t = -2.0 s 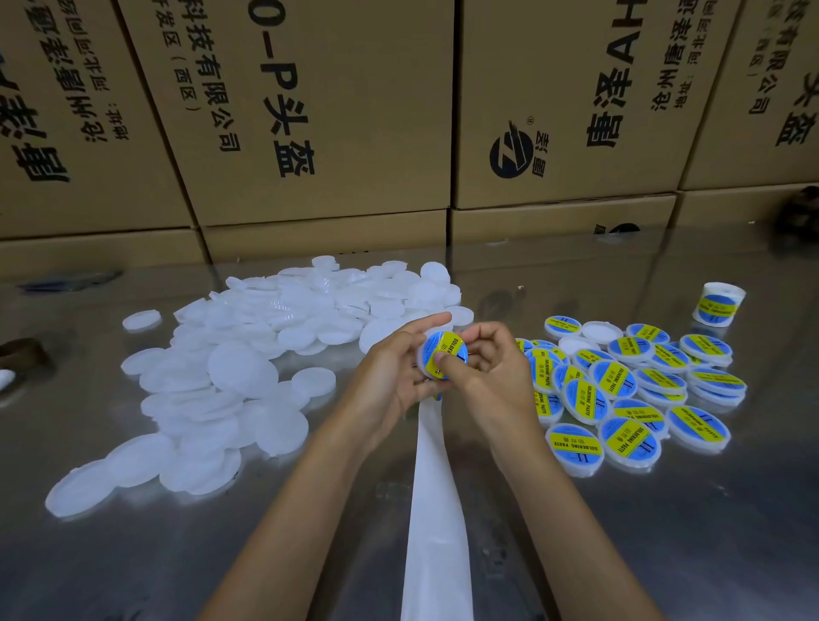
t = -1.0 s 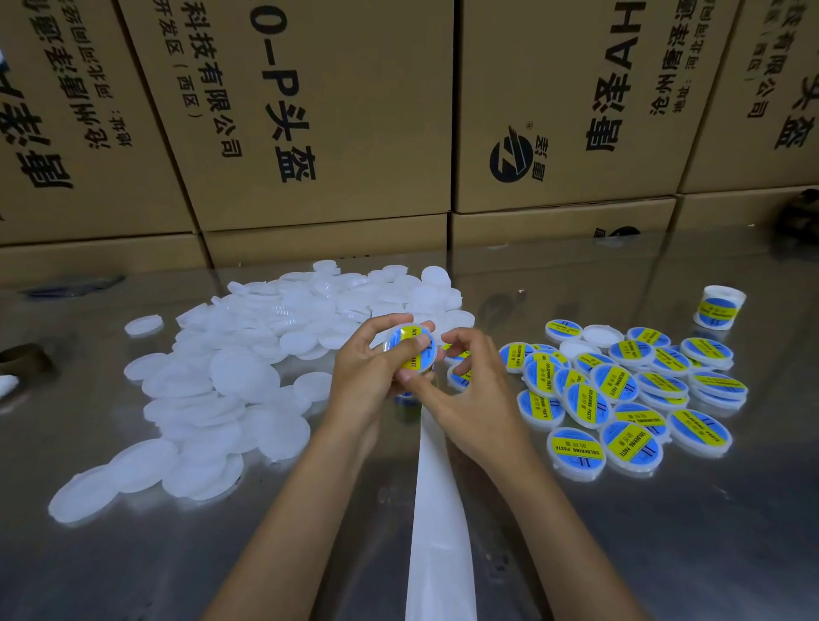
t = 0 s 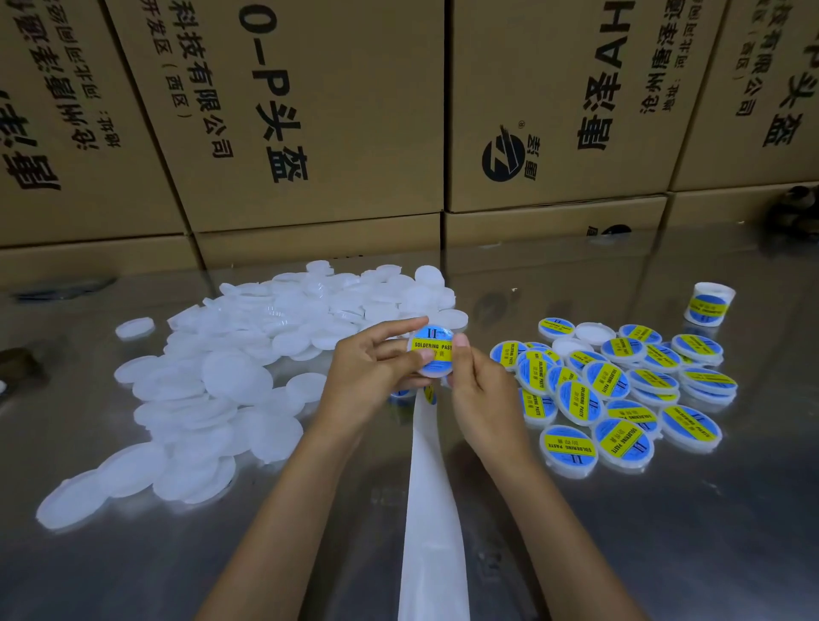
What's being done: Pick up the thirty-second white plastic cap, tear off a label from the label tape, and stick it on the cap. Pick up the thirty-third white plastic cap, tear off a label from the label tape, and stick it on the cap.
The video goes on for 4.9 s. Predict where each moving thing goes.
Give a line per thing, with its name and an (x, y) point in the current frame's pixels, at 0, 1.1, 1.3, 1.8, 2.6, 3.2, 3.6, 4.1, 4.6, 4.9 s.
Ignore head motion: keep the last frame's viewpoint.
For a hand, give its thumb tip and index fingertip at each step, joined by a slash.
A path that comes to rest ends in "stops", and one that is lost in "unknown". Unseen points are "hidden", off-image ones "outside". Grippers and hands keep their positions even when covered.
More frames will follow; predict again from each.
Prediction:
white plastic cap: (433, 351) (431, 356) (430, 365) (439, 365) (423, 366) (443, 366) (430, 350) (539, 368) stops
white plastic cap: (306, 387) (306, 387) (306, 387) (306, 387) (306, 387) (306, 387) (306, 387) (306, 387) (318, 380) (327, 367)
round blue and yellow label: (433, 350) (432, 354) (430, 365) (441, 364) (423, 365) (443, 366) (430, 350) (539, 367) stops
left hand: (431, 352)/(428, 319) (427, 353)/(429, 326) (426, 341)/(431, 335) (447, 359)/(432, 342) (407, 341)/(414, 345) (431, 359)/(442, 335) (386, 327)/(405, 314) (343, 358)/(366, 333) (320, 380)/(302, 361) (329, 368)/(322, 344)
right hand: (454, 336)/(445, 384) (429, 342)/(447, 381) (446, 339)/(446, 382) (468, 328)/(459, 380) (427, 358)/(437, 379) (463, 334)/(435, 364) (440, 344)/(441, 391) (501, 368)/(497, 363) (469, 363)/(464, 365) (460, 372)/(451, 372)

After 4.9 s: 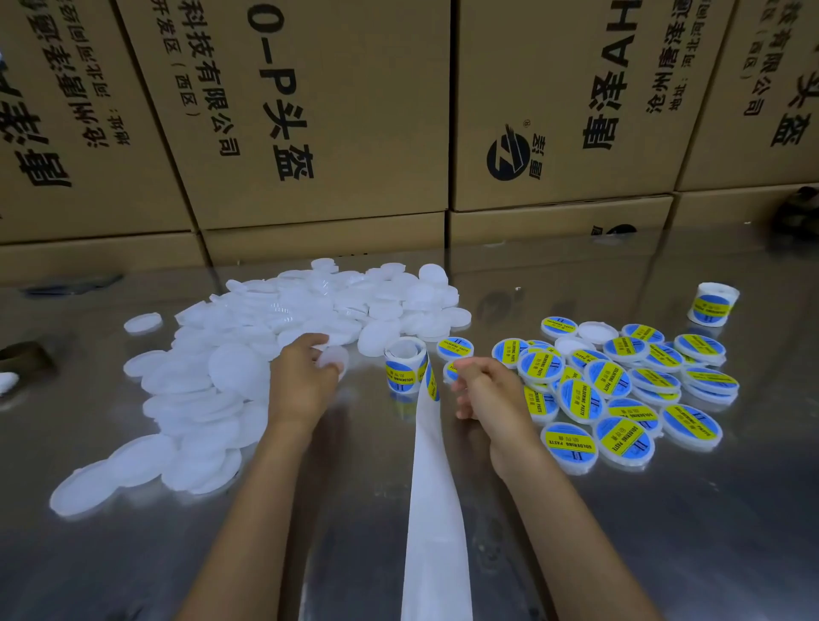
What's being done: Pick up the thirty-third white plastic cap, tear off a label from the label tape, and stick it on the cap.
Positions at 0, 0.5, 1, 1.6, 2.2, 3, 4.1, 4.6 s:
white plastic cap: (331, 362) (392, 365) (394, 355) (403, 347) (389, 343) (435, 352) (414, 347) (410, 351)
label tape roll with trailing white backing: (435, 497) (433, 497) (398, 494) (381, 493) (419, 492) stops
round blue and yellow label: (431, 383) (427, 375) (435, 389) (434, 390) (456, 372) (439, 352) (416, 346) (410, 350)
left hand: (333, 364)/(326, 340) (396, 357)/(397, 355) (395, 352)/(399, 342) (408, 339)/(410, 343) (393, 335)/(399, 336) (410, 318)/(445, 318) (417, 354)/(433, 326) (425, 341)/(413, 325)
right hand: (462, 369)/(453, 369) (426, 379)/(430, 352) (428, 388)/(436, 366) (422, 388)/(441, 378) (458, 372)/(464, 374) (433, 357)/(452, 342) (446, 355)/(435, 338) (414, 367)/(424, 323)

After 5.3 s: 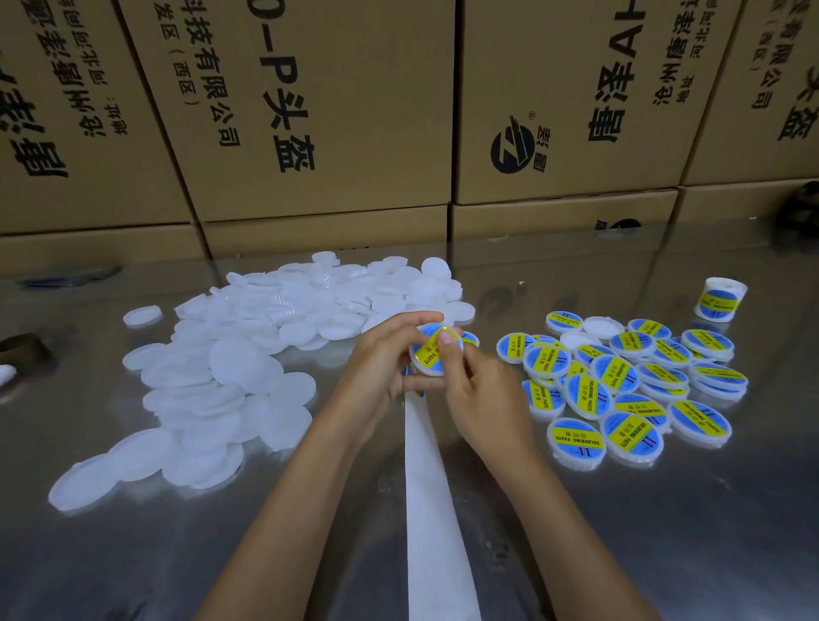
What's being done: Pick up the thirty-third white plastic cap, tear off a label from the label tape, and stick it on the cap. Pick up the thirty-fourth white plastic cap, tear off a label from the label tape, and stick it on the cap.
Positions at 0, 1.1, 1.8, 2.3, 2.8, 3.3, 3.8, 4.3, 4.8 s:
white plastic cap: (435, 350) (426, 348) (423, 356) (438, 352) (578, 363) stops
white plastic cap: (296, 388) (296, 388) (296, 388) (296, 388) (296, 388) (334, 372) (374, 355) (415, 337) (373, 341)
round blue and yellow label: (435, 348) (426, 347) (423, 356) (438, 350) (579, 362) stops
left hand: (423, 343)/(444, 323) (423, 320)/(421, 326) (420, 328)/(421, 331) (402, 316)/(419, 331) (361, 332)/(385, 325) (321, 371)/(300, 353) (308, 350)/(319, 342) (388, 327)/(406, 321) (378, 321)/(381, 328)
right hand: (446, 335)/(451, 384) (433, 341)/(447, 381) (434, 339)/(451, 383) (442, 338)/(460, 383) (529, 354)/(522, 346) (483, 350)/(476, 349) (461, 354)/(457, 359) (423, 350)/(420, 350) (453, 356)/(450, 339)

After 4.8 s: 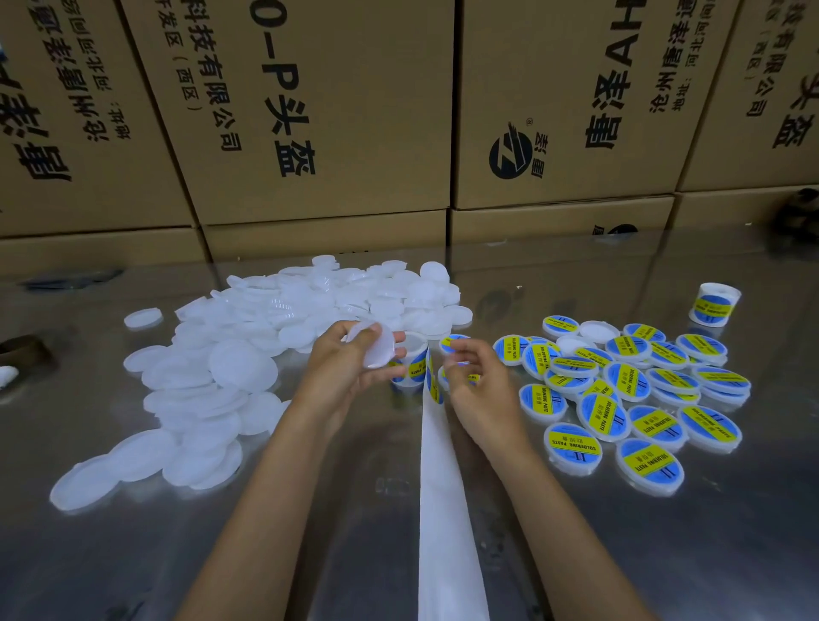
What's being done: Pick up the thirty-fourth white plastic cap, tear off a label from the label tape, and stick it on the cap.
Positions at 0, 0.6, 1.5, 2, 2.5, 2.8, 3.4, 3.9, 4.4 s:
white plastic cap: (371, 344) (383, 359) (384, 353) (384, 352) (380, 352) (387, 341) (429, 349) (435, 351) (433, 345)
label tape roll with trailing white backing: (442, 492) (422, 493) (377, 491) (380, 491) (389, 485) stops
round blue and yellow label: (434, 387) (429, 387) (406, 394) (409, 396) (425, 400) (445, 350) (433, 347) (436, 348) (435, 341)
left hand: (376, 325)/(379, 331) (421, 370)/(396, 356) (418, 365)/(401, 346) (416, 363)/(402, 347) (411, 362)/(397, 349) (370, 324)/(401, 311) (414, 328)/(442, 315) (421, 327)/(451, 314) (429, 327)/(457, 310)
right hand: (450, 360)/(448, 343) (414, 391)/(428, 364) (413, 392)/(430, 380) (417, 393)/(432, 380) (439, 391)/(437, 393) (448, 358)/(454, 347) (426, 353)/(448, 343) (425, 348)/(449, 342) (427, 343)/(450, 333)

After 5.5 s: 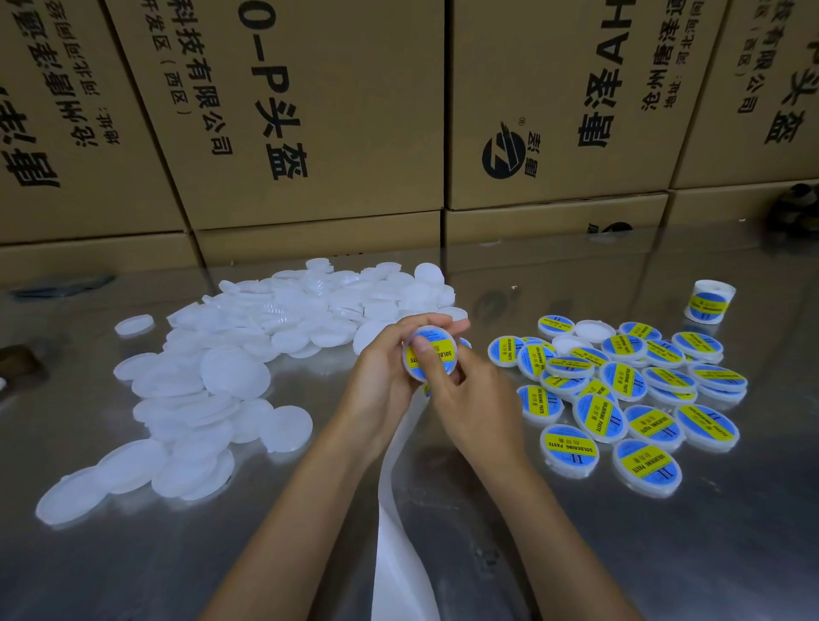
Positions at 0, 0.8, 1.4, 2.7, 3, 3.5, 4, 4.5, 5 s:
left hand: (417, 328)/(450, 326) (409, 341)/(410, 322) (448, 369)/(439, 319) (449, 384)/(455, 332) (431, 353)/(428, 321) (431, 353)/(441, 326) (427, 348)/(396, 335) (405, 324)/(420, 319) (416, 327)/(429, 320)
right hand: (422, 342)/(432, 365) (433, 331)/(447, 351) (451, 337)/(453, 380) (455, 335)/(449, 396) (443, 332)/(432, 382) (458, 334)/(447, 387) (430, 343)/(420, 382) (407, 357)/(421, 363) (458, 337)/(453, 387)

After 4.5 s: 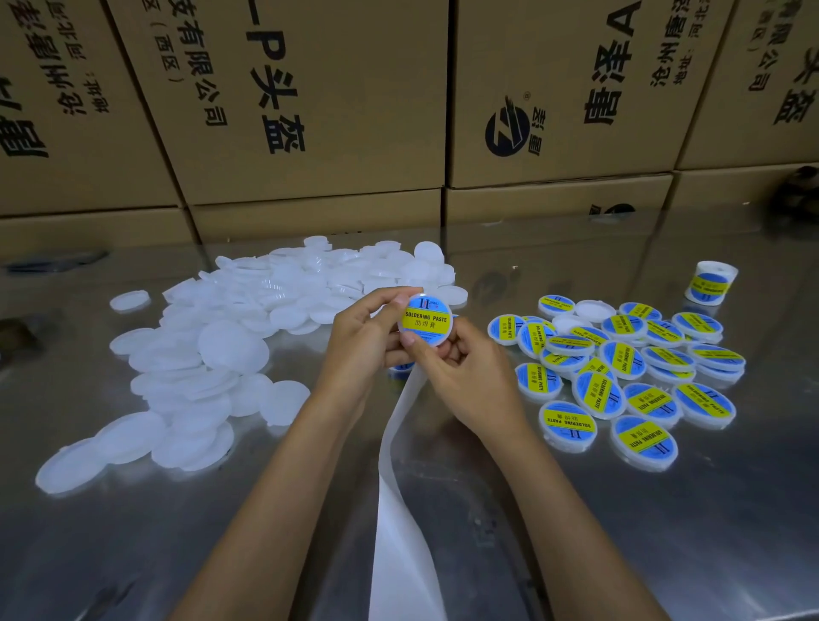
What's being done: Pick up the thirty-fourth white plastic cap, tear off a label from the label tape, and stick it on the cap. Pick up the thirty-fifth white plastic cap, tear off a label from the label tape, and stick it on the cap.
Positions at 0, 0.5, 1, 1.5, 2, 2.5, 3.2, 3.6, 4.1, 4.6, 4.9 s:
white plastic cap: (425, 320) (437, 318) (439, 319) (545, 327) (590, 345) stops
white plastic cap: hidden hidden hidden hidden hidden hidden (295, 309) (417, 319) (379, 332) (391, 333) (391, 333)
label tape roll with trailing white backing: (386, 467) (386, 467) (386, 467) (386, 467) (386, 467) (386, 467) (386, 467) (386, 467) (391, 468) (362, 467) (366, 468)
round blue and yellow label: (425, 320) (437, 318) (439, 319) (545, 326) (590, 344) stops
left hand: (406, 298)/(421, 294) (418, 302)/(430, 295) (416, 302)/(430, 294) (394, 311)/(406, 302) (323, 328)/(342, 310) (249, 347)/(215, 338) (289, 298)/(293, 317) (413, 321)/(418, 317) (375, 331)/(394, 313) (422, 339)/(406, 328) (416, 342)/(400, 332)
right hand: (408, 332)/(422, 339) (459, 312)/(454, 363) (445, 315)/(451, 358) (535, 336)/(519, 339) (516, 335)/(508, 328) (460, 344)/(444, 349) (443, 344)/(433, 356) (420, 330)/(418, 337) (425, 354)/(429, 327) (410, 362)/(420, 353) (408, 365)/(424, 354)

